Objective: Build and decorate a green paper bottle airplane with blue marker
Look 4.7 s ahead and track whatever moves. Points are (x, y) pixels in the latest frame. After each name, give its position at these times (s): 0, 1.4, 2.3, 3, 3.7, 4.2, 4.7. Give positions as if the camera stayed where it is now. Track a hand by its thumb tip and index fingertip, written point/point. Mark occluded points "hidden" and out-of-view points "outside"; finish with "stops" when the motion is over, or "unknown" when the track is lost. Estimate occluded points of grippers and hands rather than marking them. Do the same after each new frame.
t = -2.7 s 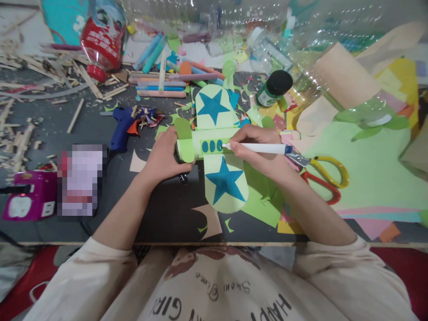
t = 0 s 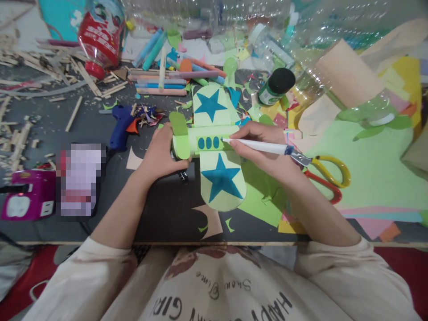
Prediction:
right hand: (228, 145)/(232, 149) (229, 140)/(236, 145) (230, 147)/(241, 153) (230, 140)/(235, 146) (230, 140)/(239, 147) (229, 139)/(238, 145) (231, 144)/(240, 150)

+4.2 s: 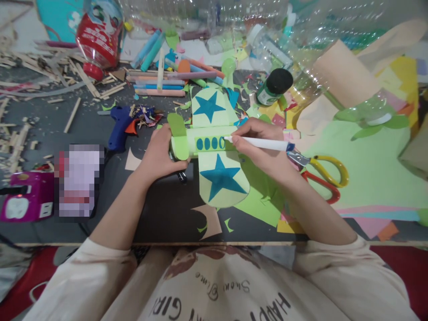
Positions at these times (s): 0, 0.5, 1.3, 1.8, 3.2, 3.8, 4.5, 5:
white marker with blue end: (260, 143) (261, 146) (262, 141) (259, 146) (261, 145) (262, 145) (265, 140) (270, 136)
right hand: (228, 139)/(236, 145) (229, 145)/(239, 151) (229, 139)/(237, 146) (229, 145)/(236, 153) (228, 144)/(238, 152) (228, 143)/(238, 151) (230, 135)/(240, 142) (233, 132)/(239, 136)

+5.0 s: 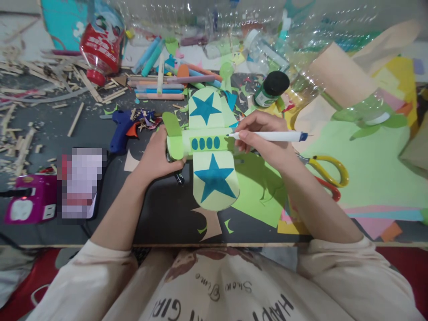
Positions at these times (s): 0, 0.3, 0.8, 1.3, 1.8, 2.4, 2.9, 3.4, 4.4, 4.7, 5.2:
white marker with blue end: (267, 136) (266, 138) (267, 140) (263, 146) (260, 148) (261, 149) (263, 144) (264, 144) (264, 149) (263, 148) (261, 147)
left hand: (183, 158)/(179, 132) (191, 159)/(178, 125) stops
right hand: (231, 133)/(237, 137) (230, 134)/(238, 139) (231, 139)/(240, 141) (230, 144)/(239, 149) (228, 145)/(236, 151) (226, 151)/(236, 156) (228, 142)/(236, 145) (230, 141)/(240, 147) (231, 150)/(244, 156) (228, 147)/(238, 152) (230, 145)/(235, 151)

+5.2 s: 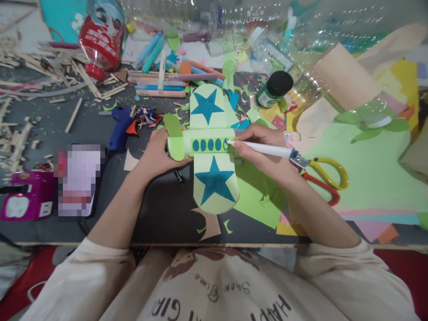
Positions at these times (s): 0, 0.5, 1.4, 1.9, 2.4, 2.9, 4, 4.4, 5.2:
white marker with blue end: (263, 148) (269, 145) (266, 149) (263, 149) (265, 147) (267, 146) (267, 145) (266, 147) (271, 145)
right hand: (231, 145)/(237, 151) (232, 143)/(243, 150) (231, 148)/(243, 155) (229, 149)/(237, 154) (231, 142)/(241, 150) (230, 147)/(242, 154) (231, 141)/(243, 150) (230, 147)/(243, 154) (235, 140)/(247, 148)

